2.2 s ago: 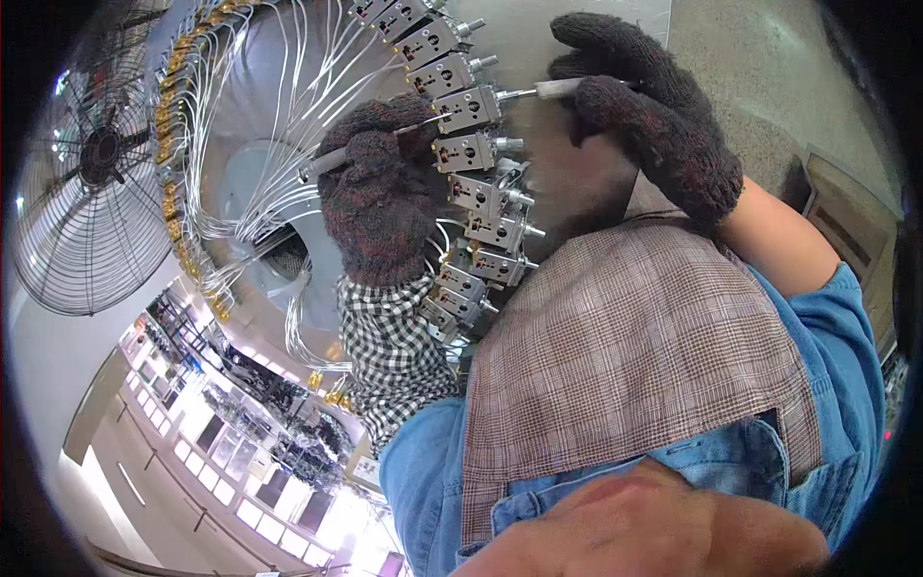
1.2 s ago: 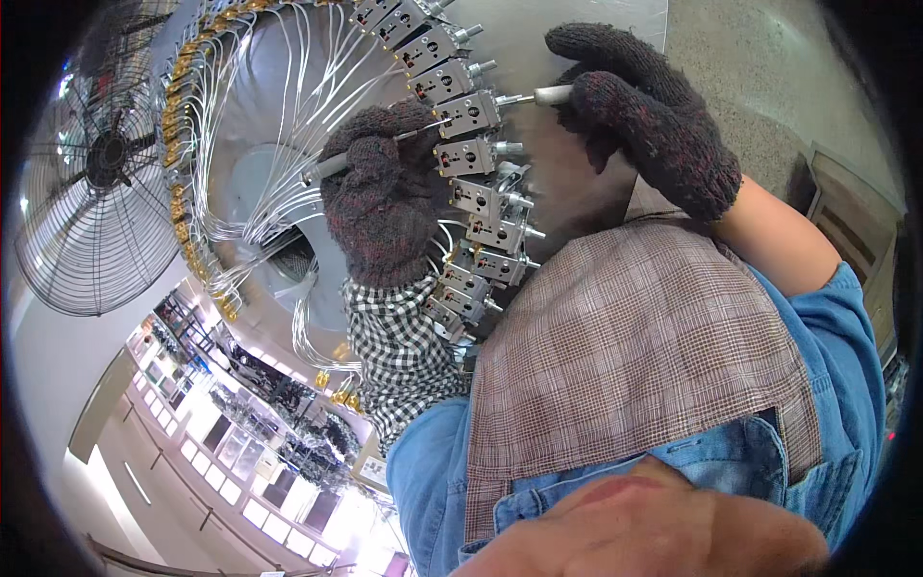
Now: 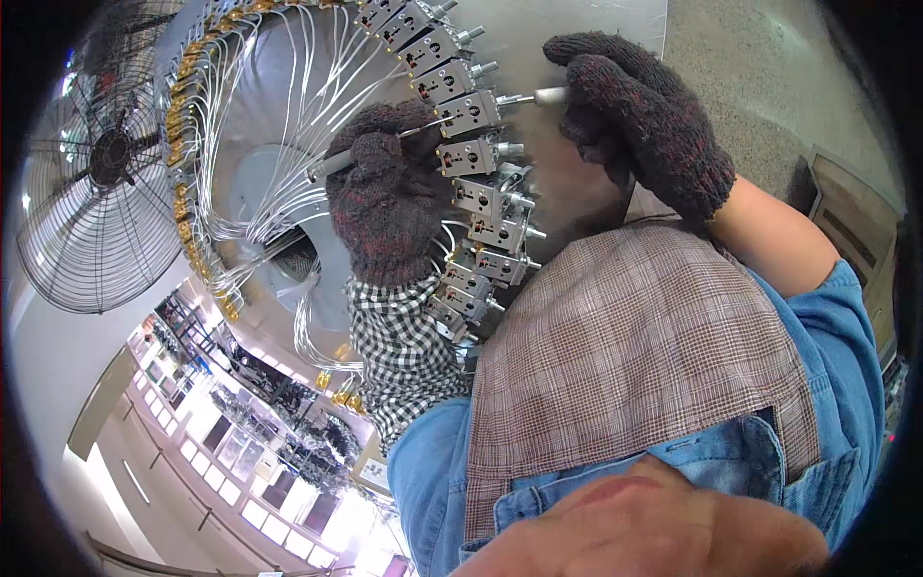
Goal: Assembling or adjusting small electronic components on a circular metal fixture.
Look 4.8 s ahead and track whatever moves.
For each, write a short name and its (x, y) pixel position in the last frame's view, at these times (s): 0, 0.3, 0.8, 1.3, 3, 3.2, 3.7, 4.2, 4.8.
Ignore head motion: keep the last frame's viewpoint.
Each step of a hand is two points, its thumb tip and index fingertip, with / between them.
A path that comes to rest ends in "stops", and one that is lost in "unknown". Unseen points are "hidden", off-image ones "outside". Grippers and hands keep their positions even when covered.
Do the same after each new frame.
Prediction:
gray-handled thin screwdriver: (353, 157) (353, 157) (356, 170) (395, 159) (351, 218) (343, 307) (343, 356) (281, 306) (276, 299)
white-handled screwdriver: (552, 95) (555, 96) (559, 76) (497, 133) (371, 46) (391, 61) (402, 50) (386, 36) (369, 41)
metal capillary thermostat: (469, 114) (469, 113) (475, 117) hidden hidden (413, 107) (397, 140) stops
small bundle of capillary thermostats: (317, 358) (317, 358) (317, 358) (317, 358) (317, 358) (317, 358) (408, 374) (375, 341) (377, 333)
left hand: (366, 131)/(392, 113) (372, 134)/(394, 112) (392, 154)/(405, 125) (447, 171)/(452, 149) (354, 188)/(370, 167) (344, 289)/(341, 266) (343, 328)/(331, 327) (284, 285)/(274, 281) (280, 280)/(271, 279)
right hand: (589, 63)/(557, 58) (589, 80)/(559, 45) (605, 68)/(570, 24) (539, 212)/(509, 135) (400, 45)/(364, 20) (423, 53)/(388, 30) (437, 38)/(399, 31) (419, 23)/(388, 6) (400, 24)/(371, 10)

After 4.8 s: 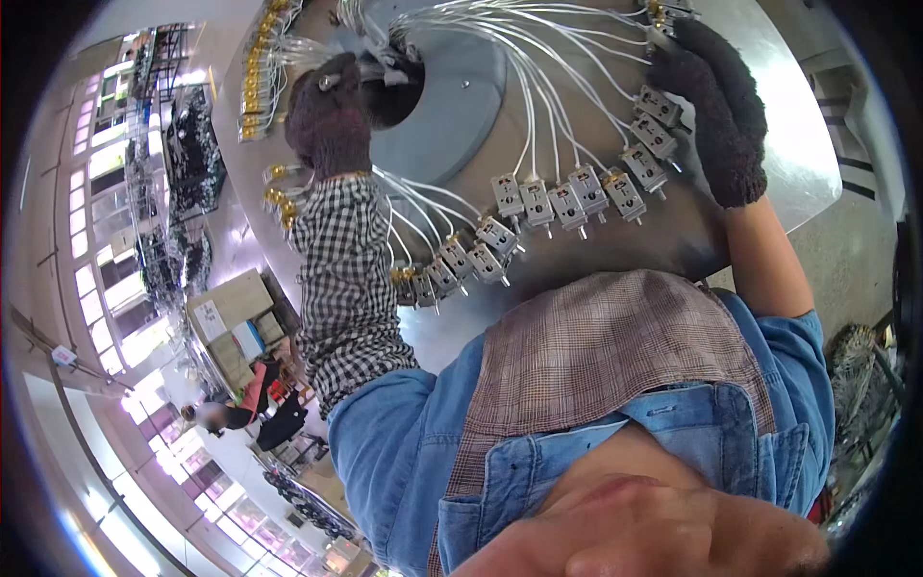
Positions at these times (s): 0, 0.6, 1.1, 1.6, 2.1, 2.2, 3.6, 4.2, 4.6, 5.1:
gray-handled thin screwdriver: (330, 81) (424, 110) (504, 126) (501, 86) (516, 77) (516, 78) (526, 71) stops
white-handled screwdriver: (659, 39) (663, 44) (648, 45) (743, 83) (700, 147) (699, 147) (691, 137) stops
small bundle of capillary thermostats: (384, 188) (317, 192) stops
left hand: (355, 70)/(344, 62) (476, 97)/(481, 72) (534, 132)/(568, 134) (514, 80)/(534, 77) (546, 81)/(566, 67) (546, 79)/(563, 67) (556, 74)/(571, 63) (562, 69)/(579, 68) stops
right hand: (690, 61)/(678, 31) (691, 66)/(679, 38) (684, 61)/(670, 38) (773, 108)/(760, 85) (727, 159)/(712, 140) (727, 158)/(712, 140) (725, 145)/(718, 112) (717, 140)/(714, 113) (732, 142)/(726, 107) (730, 139)/(720, 112)

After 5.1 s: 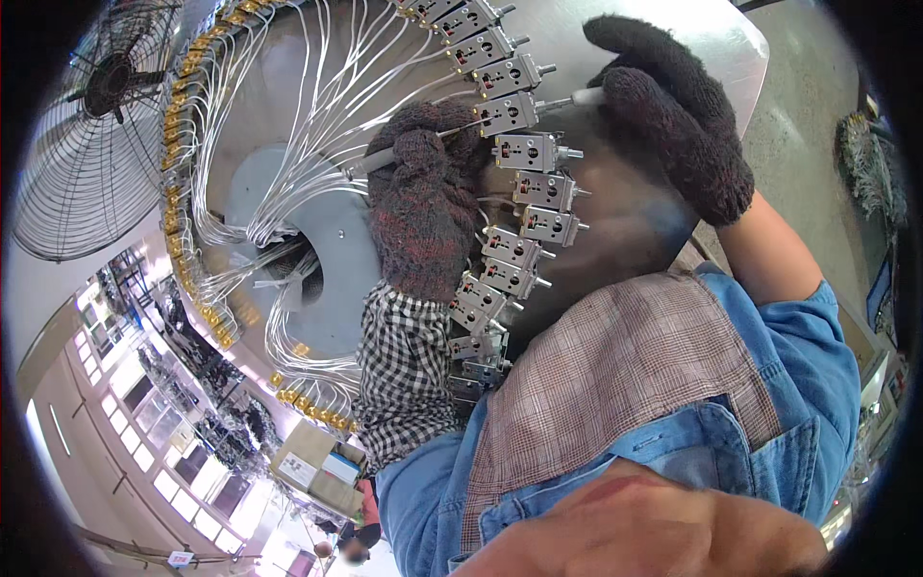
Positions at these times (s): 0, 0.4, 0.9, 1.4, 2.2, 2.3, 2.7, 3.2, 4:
gray-handled thin screwdriver: (388, 157) (386, 159) (381, 159) (380, 160) (384, 182) (382, 180) (384, 175) (389, 174) (392, 167)
white-handled screwdriver: (588, 97) (585, 97) (584, 100) (579, 100) (623, 149) (626, 161) (604, 170) stops
left hand: (418, 131)/(430, 110) (411, 132)/(426, 114) (407, 135)/(420, 115) (404, 136)/(416, 113) (415, 152)/(435, 133) (406, 156)/(434, 141) (409, 150)/(445, 141) (411, 149)/(449, 134) (424, 150)/(422, 115)
right hand: (624, 75)/(595, 50) (622, 62)/(591, 52) (618, 81)/(590, 45) (606, 122)/(587, 57) (653, 155)/(642, 100) (657, 173)/(650, 111) (634, 181)/(634, 122) (627, 183)/(627, 136) (640, 174)/(630, 130)

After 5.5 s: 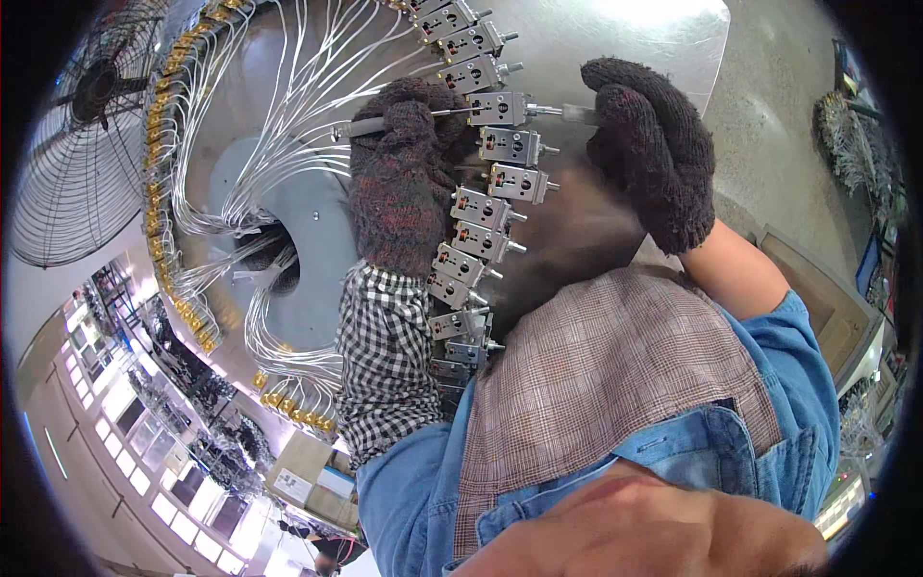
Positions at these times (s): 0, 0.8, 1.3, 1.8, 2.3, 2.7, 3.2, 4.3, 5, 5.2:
gray-handled thin screwdriver: (376, 125) (363, 142) (389, 157) (386, 150) (376, 149) stops
white-handled screwdriver: (580, 114) (610, 149) (599, 170) (591, 164) (586, 166) (580, 164) stops
left hand: (410, 101)/(429, 91) (395, 125)/(409, 110) (429, 143)/(442, 123) (415, 134)/(438, 114) (411, 132)/(422, 108) (400, 130)/(419, 108) (406, 129)/(426, 109) (413, 132)/(436, 116) stops
right hand: (613, 104)/(593, 78) (639, 157)/(632, 106) (632, 172)/(628, 122) (631, 168)/(626, 121) (617, 164)/(598, 135) (594, 180)/(598, 137) (616, 169)/(604, 125) (630, 147)/(592, 125) (614, 172)/(603, 125) (614, 167)/(608, 121)

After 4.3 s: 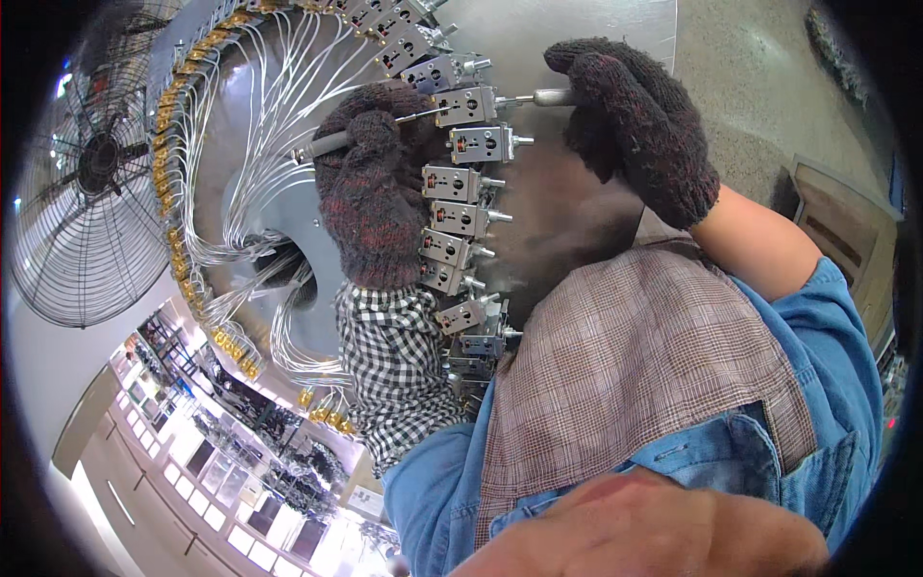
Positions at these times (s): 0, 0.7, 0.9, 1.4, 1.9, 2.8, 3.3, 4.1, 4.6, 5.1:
gray-handled thin screwdriver: (340, 140) (337, 141) (338, 140) (342, 142) (343, 143) (321, 176) (347, 187) (349, 172) (346, 173) (351, 163)
white-handled screwdriver: (554, 98) (554, 102) (552, 100) (553, 102) (551, 105) (588, 101) (593, 129) (556, 133) (555, 132) (562, 129)
metal capillary thermostat: (480, 144) (480, 144) (480, 144) (480, 144) (480, 144) (480, 144) (482, 137) (465, 130) stops
left hand: (365, 112)/(393, 94) (365, 110)/(385, 93) (371, 111)/(389, 96) (373, 114)/(386, 97) (375, 115)/(390, 96) (375, 155)/(359, 130) (386, 165)/(409, 137) (397, 144)/(414, 129) (384, 147)/(397, 128) (389, 136)/(396, 119)
right hand: (599, 65)/(558, 58) (592, 98)/(569, 55) (591, 91)/(573, 48) (591, 69)/(560, 65) (591, 79)/(560, 69) (620, 104)/(604, 57) (630, 126)/(613, 80) (595, 134)/(574, 87) (584, 131)/(564, 104) (605, 114)/(578, 88)

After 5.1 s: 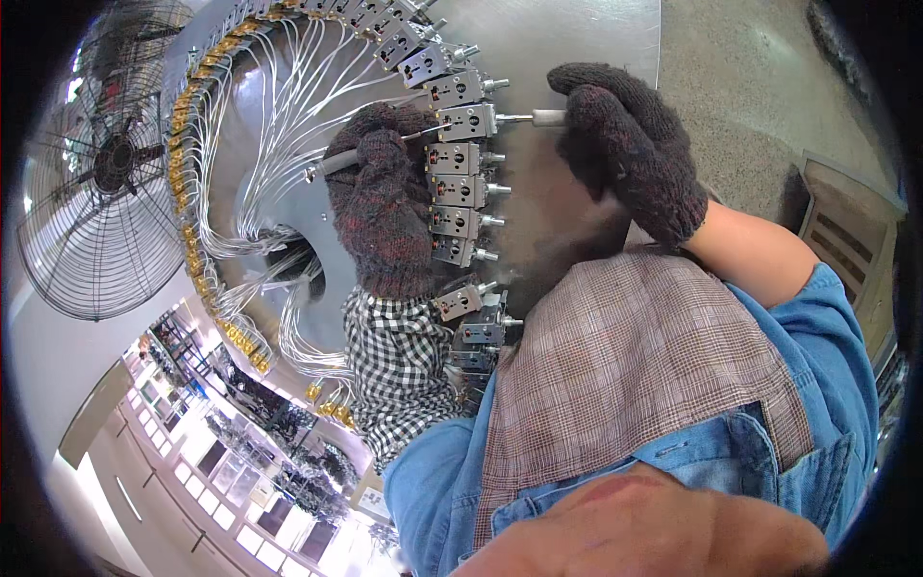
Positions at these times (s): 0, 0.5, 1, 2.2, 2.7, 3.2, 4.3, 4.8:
gray-handled thin screwdriver: (349, 159) (345, 161) (347, 159) (345, 161) (347, 163) (345, 166) (360, 161) (314, 214)
white-handled screwdriver: (549, 118) (542, 117) (550, 115) (547, 116) (543, 118) (548, 117) (488, 97) (426, 151)
metal capillary thermostat: (466, 123) (459, 124) (464, 123) (463, 125) (463, 125) (466, 127) (460, 75) (460, 75)
left hand: (384, 132)/(392, 117) (374, 132)/(387, 116) (375, 127)/(399, 114) (376, 135)/(395, 116) (390, 137)/(407, 116) (382, 142)/(403, 124) (385, 146)/(395, 124) (338, 187)/(340, 163)
right hand: (589, 101)/(564, 78) (573, 91)/(551, 111) (589, 98)/(562, 69) (580, 99)/(553, 77) (573, 86)/(548, 93) (579, 102)/(553, 77) (520, 128)/(493, 62) (466, 157)/(425, 133)

